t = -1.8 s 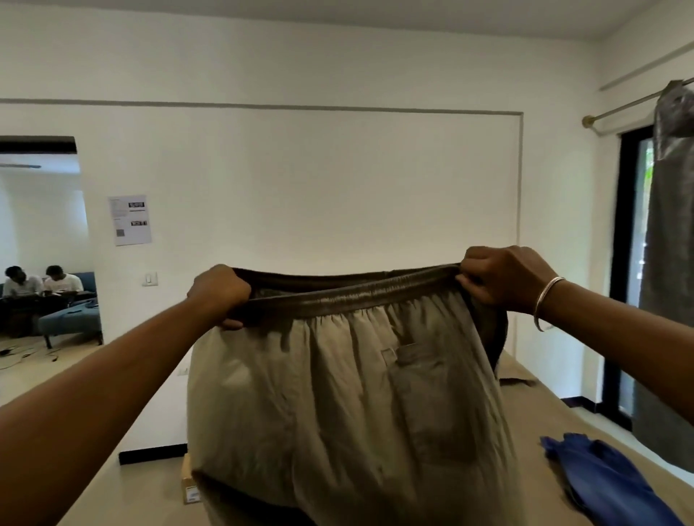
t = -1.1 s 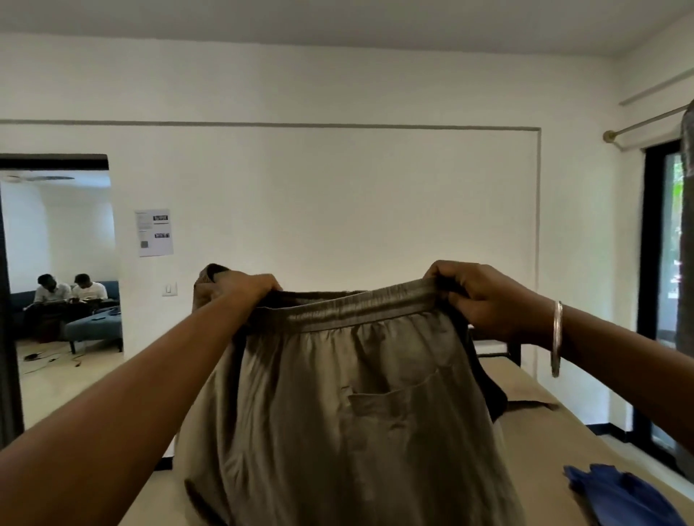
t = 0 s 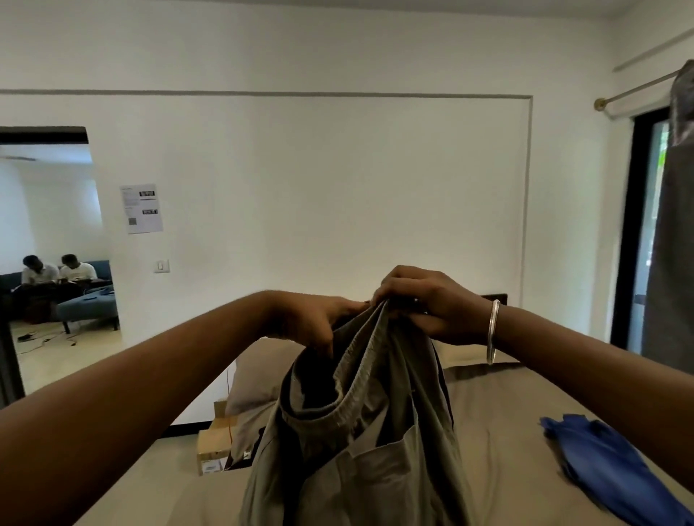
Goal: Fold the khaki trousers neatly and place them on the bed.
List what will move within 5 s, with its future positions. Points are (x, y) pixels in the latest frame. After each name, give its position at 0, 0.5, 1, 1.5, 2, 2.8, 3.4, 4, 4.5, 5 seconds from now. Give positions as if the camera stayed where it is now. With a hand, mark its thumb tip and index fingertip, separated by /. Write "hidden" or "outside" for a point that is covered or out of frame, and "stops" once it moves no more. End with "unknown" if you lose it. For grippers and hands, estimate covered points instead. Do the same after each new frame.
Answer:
khaki trousers: (363, 439) (381, 434) (379, 416) (407, 427) (377, 411) (411, 419) (411, 474) (411, 477) (434, 474) (403, 485)
left hand: (334, 367)/(386, 335) (373, 365)/(357, 351) (310, 295)/(332, 285) (333, 339)/(350, 338) (336, 295)/(339, 286) (346, 381)/(353, 342) (385, 396)/(372, 372) (379, 364)/(392, 352) (402, 397)/(373, 371) (356, 382)/(355, 386)
right hand: (392, 309)/(370, 297) (418, 281)/(408, 272) (432, 282)/(421, 276) (454, 320)/(427, 318) (401, 293)/(396, 287) (452, 362)/(447, 349) (445, 336)/(437, 332) (454, 472)/(437, 437) (469, 381)/(455, 363) (426, 373)/(428, 378)

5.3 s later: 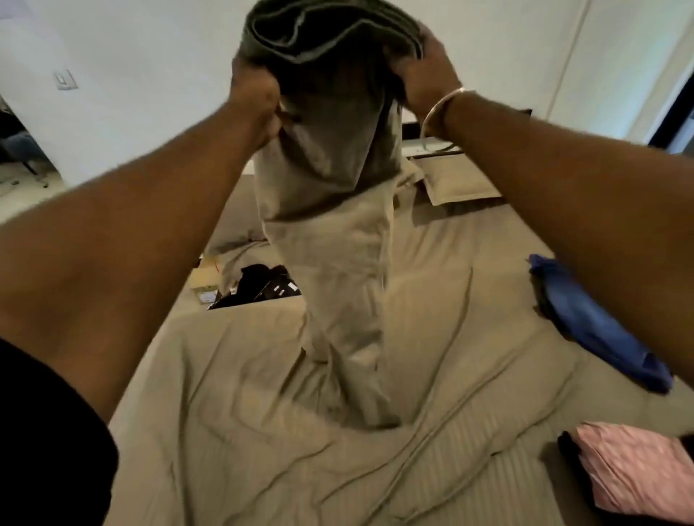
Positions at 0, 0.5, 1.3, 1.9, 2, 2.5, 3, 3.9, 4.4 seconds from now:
khaki trousers: (331, 195) (369, 256) (374, 433) (375, 459) (375, 461) (375, 427) (369, 423) (383, 434) (388, 437)
left hand: (267, 65)/(287, 61) (314, 234)/(315, 219) outside outside/(374, 521) outside (368, 469)/(357, 440) (420, 424)/(404, 424) (421, 419)/(406, 412) (430, 408)/(425, 413)
right hand: (386, 66)/(385, 51) (429, 261)/(424, 246) outside outside/(400, 504) outside/(415, 509) (402, 446)/(421, 431) (435, 512)/(440, 522) outside outside

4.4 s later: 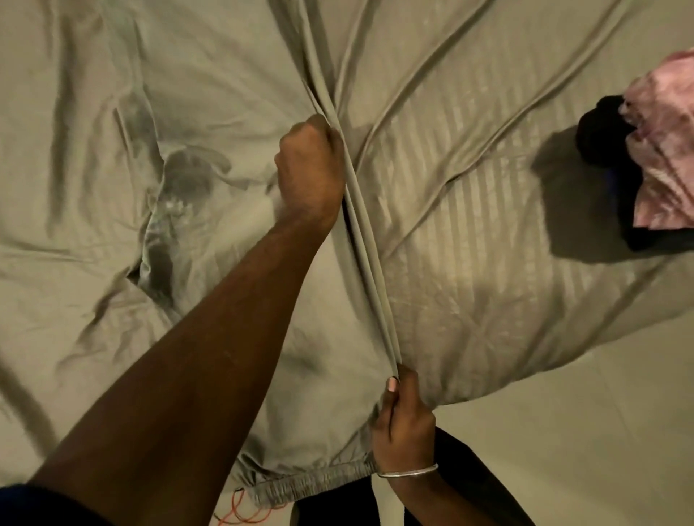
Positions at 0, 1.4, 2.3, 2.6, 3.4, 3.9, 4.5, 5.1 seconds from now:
khaki trousers: (244, 201) (271, 173) (254, 46) (249, 34) (228, 12) outside (216, 168) (259, 300)
left hand: (329, 123)/(324, 136) (272, 76)/(248, 32) outside outside outside outside (221, 218)/(211, 198) (196, 399)/(190, 377)
right hand: (391, 375)/(391, 363) outside outside (343, 1)/outside (345, 5)/outside outside (310, 145)/(294, 171) (325, 375)/(341, 319)

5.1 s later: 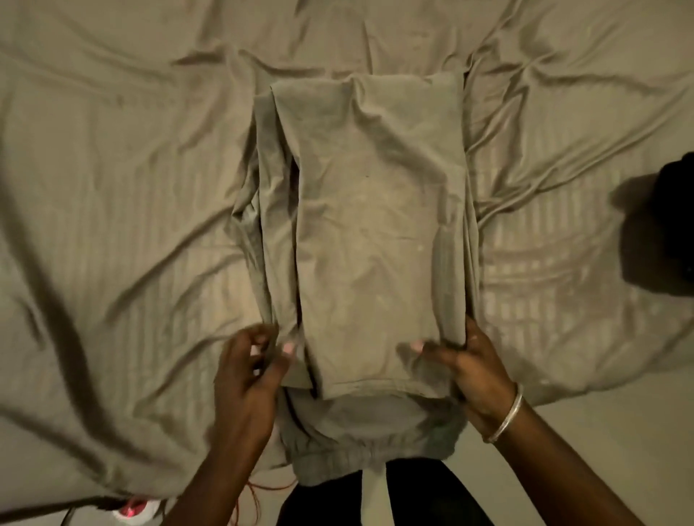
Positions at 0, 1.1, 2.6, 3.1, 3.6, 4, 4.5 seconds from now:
khaki trousers: (363, 266) (357, 263) (372, 290) (374, 276) (384, 310) (372, 387) (368, 382)
left hand: (294, 348)/(281, 328) (293, 328)/(283, 354) (318, 227)/(279, 194) (313, 139)/(288, 108) (288, 197)/(280, 161) (277, 492)/(292, 463) (308, 440)/(285, 421)
right hand: (410, 352)/(427, 304) (404, 342)/(413, 337) (386, 185)/(418, 138) (402, 128)/(413, 101) (464, 206)/(441, 182) (501, 485)/(453, 448) (405, 420)/(397, 405)

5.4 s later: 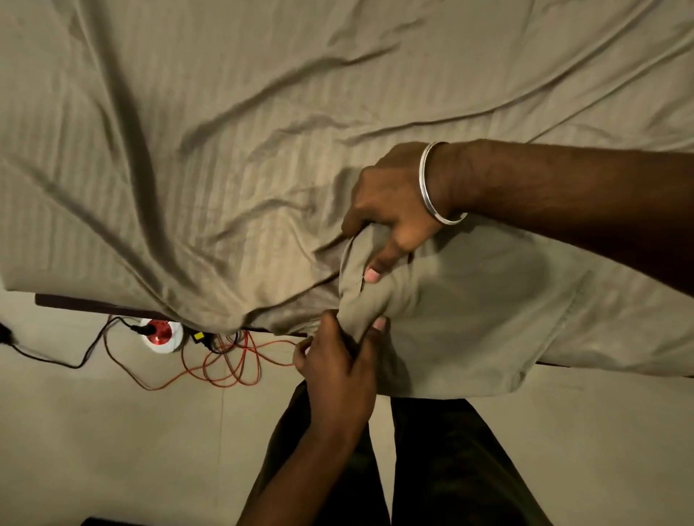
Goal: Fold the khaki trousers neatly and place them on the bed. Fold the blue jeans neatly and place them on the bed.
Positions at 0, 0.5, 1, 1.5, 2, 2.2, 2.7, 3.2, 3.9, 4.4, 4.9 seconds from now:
khaki trousers: (455, 304) (459, 320) (449, 320) (449, 296) (434, 298) (493, 299) outside (598, 230) (626, 222) (649, 225) (607, 252)
left hand: (381, 319)/(359, 329) (395, 346)/(359, 327) (355, 312)/(365, 300) (393, 301)/(368, 263) (459, 314)/(472, 260) (584, 311)/(599, 270) outside (670, 224)/(631, 198) outside outside outside

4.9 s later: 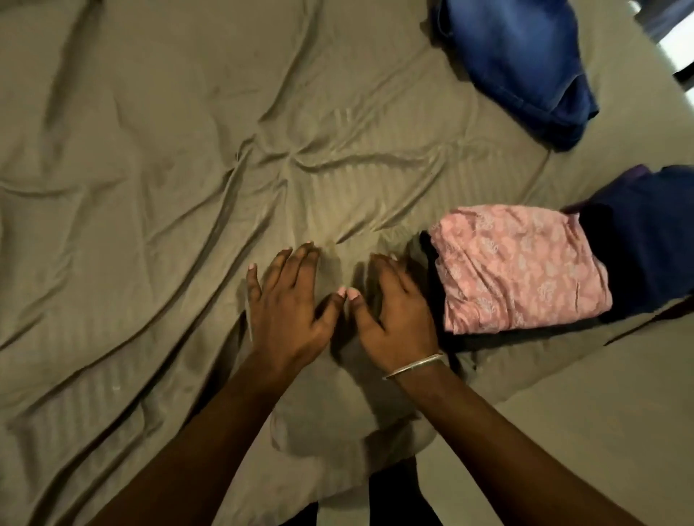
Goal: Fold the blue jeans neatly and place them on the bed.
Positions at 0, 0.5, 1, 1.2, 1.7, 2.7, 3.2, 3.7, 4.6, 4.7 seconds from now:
blue jeans: (518, 60) (518, 60) outside outside outside hidden hidden hidden hidden hidden
left hand: (338, 286)/(313, 249) (427, 197)/(412, 146) (413, 203)/(406, 151) (411, 205)/(404, 153) (452, 120)/(423, 31) unknown
right hand: (354, 284)/(371, 257) (518, 109)/(514, 102) (541, 87)/(551, 79) (549, 77)/(563, 69) (513, 58)/(530, 28) unknown

